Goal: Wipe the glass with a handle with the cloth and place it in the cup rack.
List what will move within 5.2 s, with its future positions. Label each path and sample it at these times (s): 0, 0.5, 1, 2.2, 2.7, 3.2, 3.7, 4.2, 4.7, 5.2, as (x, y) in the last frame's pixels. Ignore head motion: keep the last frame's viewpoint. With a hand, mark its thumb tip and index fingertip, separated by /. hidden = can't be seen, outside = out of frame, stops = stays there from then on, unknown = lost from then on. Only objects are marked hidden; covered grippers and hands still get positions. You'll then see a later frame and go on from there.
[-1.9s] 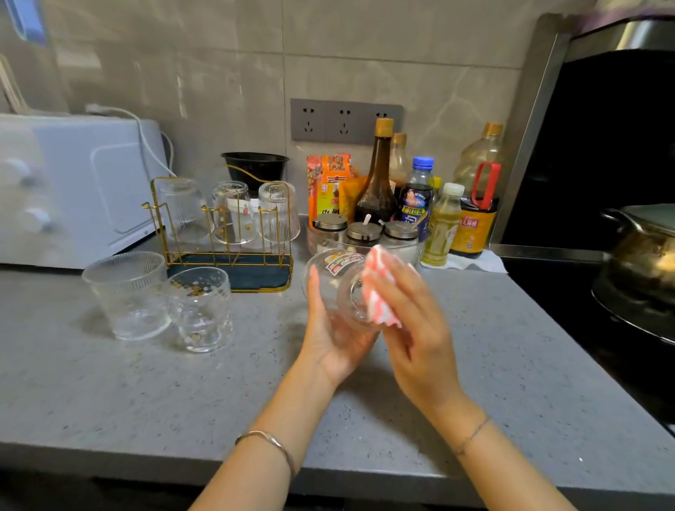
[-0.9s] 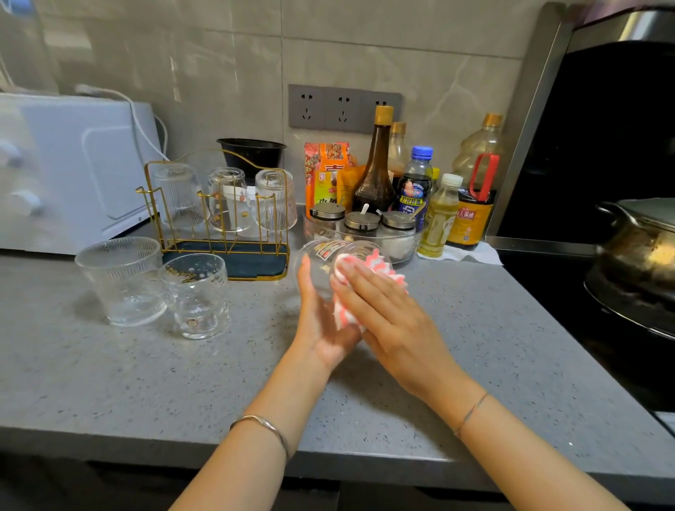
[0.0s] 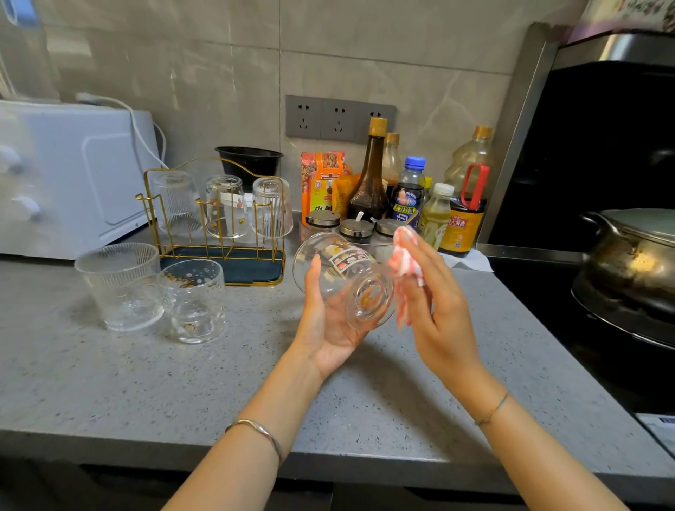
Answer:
clear glass mug with handle: (346, 277) (385, 292) (380, 307) (374, 266) (374, 263) (386, 259) (383, 256) (389, 266) (374, 272) (382, 263)
pink and white striped cloth: (405, 269) (435, 194) (411, 292) (384, 266) (378, 280) (394, 263) (383, 271) (394, 271) (368, 285) (387, 269)
left hand: (321, 257)/(379, 273) (395, 289)/(395, 272) (382, 290)/(404, 301) (334, 238)/(333, 208) (311, 223)/(333, 237) (346, 242)/(339, 197) (310, 213)/(347, 243) (344, 236)/(348, 218) (303, 221)/(330, 253) (332, 221)/(341, 202)
right hand: (405, 270)/(400, 232) (451, 165)/(445, 170) (409, 330)/(388, 308) (375, 286)/(355, 262) (364, 314)/(353, 289) (389, 265)/(363, 243) (376, 302)/(358, 273) (381, 285)/(356, 245) (377, 340)/(345, 285) (389, 255)/(363, 246)

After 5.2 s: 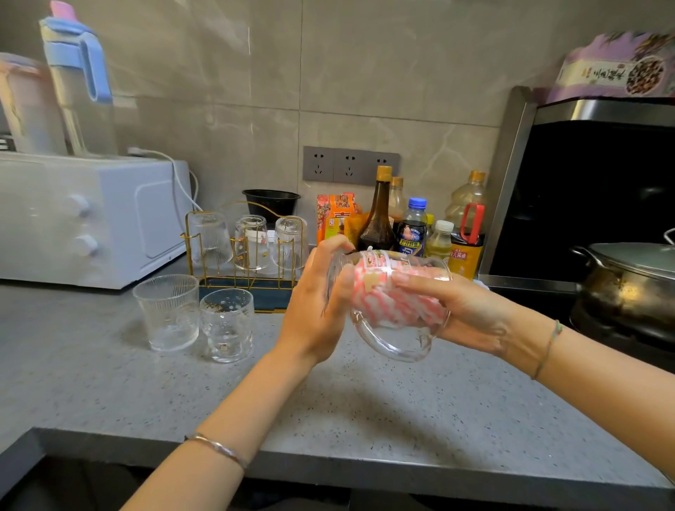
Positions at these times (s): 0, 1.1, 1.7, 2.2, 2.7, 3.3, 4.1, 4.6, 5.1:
clear glass mug with handle: (390, 291) (409, 292) (392, 303) (369, 274) (380, 273) (377, 241) (362, 249) (377, 289) (373, 309)
pink and white striped cloth: (394, 295) (416, 295) (413, 289) (413, 228) (406, 222) (373, 280) (421, 199) (411, 243) (404, 273)
left hand: (353, 259)/(358, 243) (383, 285)/(367, 238) (387, 291)/(395, 289) (356, 255)/(373, 267) (369, 250)/(395, 271) (353, 222)/(415, 263) (339, 224)/(383, 240) (364, 289)/(374, 269) (356, 292)/(386, 303)
right hand: (396, 285)/(375, 277) (412, 292)/(393, 278) (410, 294)/(401, 286) (422, 222)/(416, 206) (389, 220)/(389, 193) (370, 301)/(347, 277) (418, 209)/(422, 154) (411, 205)/(392, 245) (399, 246)/(379, 267)

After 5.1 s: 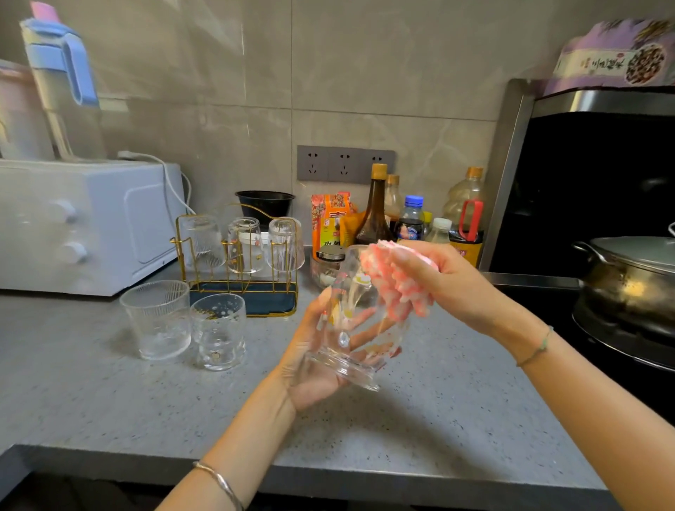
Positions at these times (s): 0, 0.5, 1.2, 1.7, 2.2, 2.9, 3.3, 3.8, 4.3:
clear glass mug with handle: (366, 314) (395, 302) (377, 303) (386, 301) (381, 300) (390, 284) (373, 282) (378, 278) (370, 285)
pink and white striped cloth: (397, 276) (417, 262) (396, 262) (415, 259) (408, 262) (421, 230) (393, 223) (411, 232) (383, 246)
left hand: (346, 298)/(381, 306) (418, 313)/(370, 271) (402, 342)/(375, 282) (423, 327)/(383, 270) (393, 320)/(385, 290) (351, 253)/(381, 261) (351, 254)/(379, 256) (334, 236)/(370, 258) (404, 312)/(364, 255)
right hand: (390, 248)/(370, 270) (395, 234)/(405, 271) (374, 242)/(381, 269) (395, 231)/(393, 259) (407, 234)/(381, 255) (411, 211)/(398, 230) (384, 202)/(386, 232) (404, 199)/(398, 240) (366, 219)/(370, 243)

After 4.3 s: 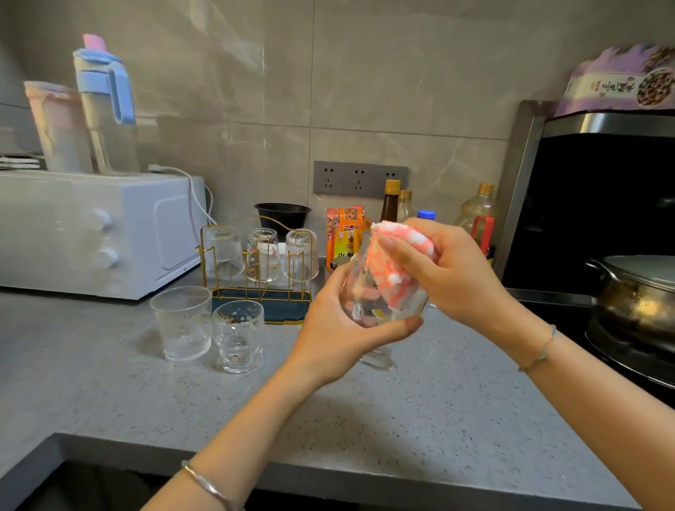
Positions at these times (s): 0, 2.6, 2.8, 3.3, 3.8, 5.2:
clear glass mug with handle: (384, 295) (336, 263) (329, 243) (297, 246) (290, 274) (294, 278)
pink and white striped cloth: (398, 259) (415, 407) stops
left hand: (416, 322)/(379, 267) (296, 243)/(336, 302) (268, 220)/(285, 247) (264, 255)/(262, 241) (264, 255)/(262, 242) (281, 304)/(239, 263)
right hand: (383, 235)/(385, 257) (331, 271)/(349, 217) (328, 241)/(342, 195) (294, 238)/(303, 210) (283, 261)/(291, 238) (298, 287)/(317, 248)

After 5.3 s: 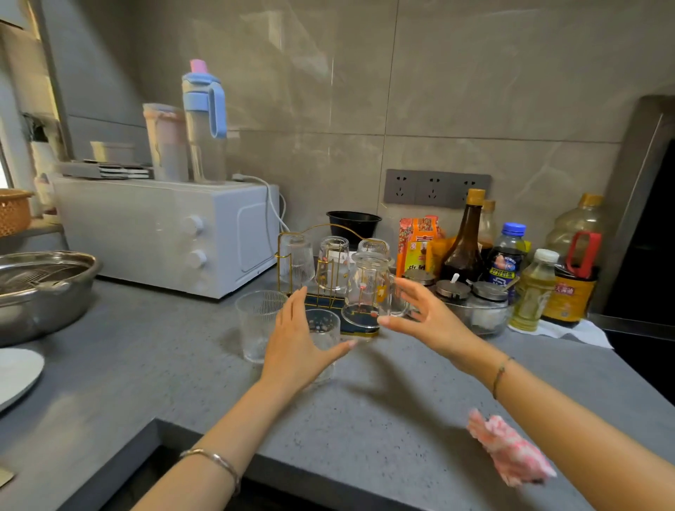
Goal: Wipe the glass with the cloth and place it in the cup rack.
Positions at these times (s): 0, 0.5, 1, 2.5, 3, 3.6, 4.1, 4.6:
pink and white striped cloth: (510, 449) (510, 449) (494, 438) (515, 413) (510, 392) (461, 350) (455, 362) (514, 295)
small clear glass with printed pattern: (319, 346) (317, 342) (389, 352) (442, 383) (453, 373) (471, 343) (464, 325) (483, 346)
left hand: (356, 339)/(306, 282) (341, 359)/(295, 325) (420, 371)/(371, 330) (487, 392)/(425, 353) (484, 373)/(443, 350) (447, 326)/(483, 330) (436, 302)/(486, 331) (464, 314)/(504, 330)
right hand: (376, 319)/(389, 274) (400, 386)/(403, 338) (473, 450)/(485, 409) (518, 378)/(500, 389) (520, 375)/(513, 365) (465, 376)/(450, 333) (459, 392)/(445, 343) (530, 304)/(527, 255)

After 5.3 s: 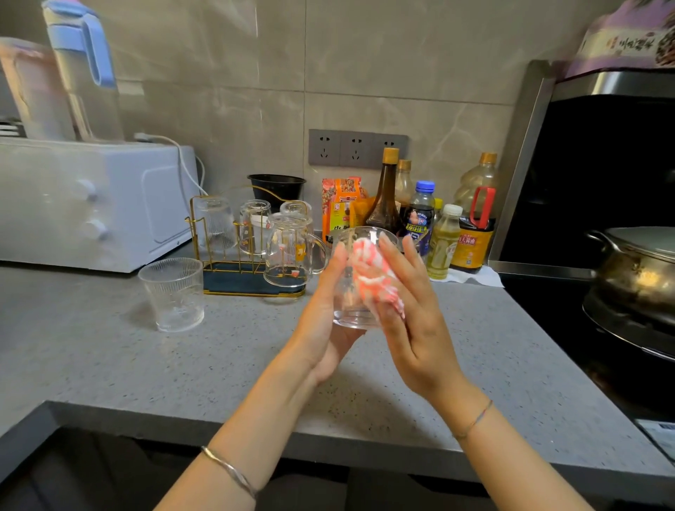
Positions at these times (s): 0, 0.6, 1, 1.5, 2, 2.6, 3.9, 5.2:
pink and white striped cloth: (376, 274) (383, 285) (398, 238) (364, 258) (388, 240) (357, 284) (395, 249) (398, 250)
small clear glass with printed pattern: (365, 277) (362, 274) (364, 283) (356, 276) (364, 289) (356, 276) (358, 289) (357, 290)
left hand: (347, 251)/(382, 261) (350, 246)/(393, 261) (353, 251)/(388, 264) (344, 243)/(383, 251) (363, 261)/(396, 273) (346, 243)/(383, 260) (339, 254)/(391, 277) (340, 252)/(394, 277)
right hand: (379, 288)/(375, 244) (378, 303)/(377, 254) (398, 250)/(399, 217) (359, 269)/(344, 239) (383, 248)/(389, 201) (354, 298)/(348, 251) (391, 254)/(399, 214) (394, 248)/(380, 219)

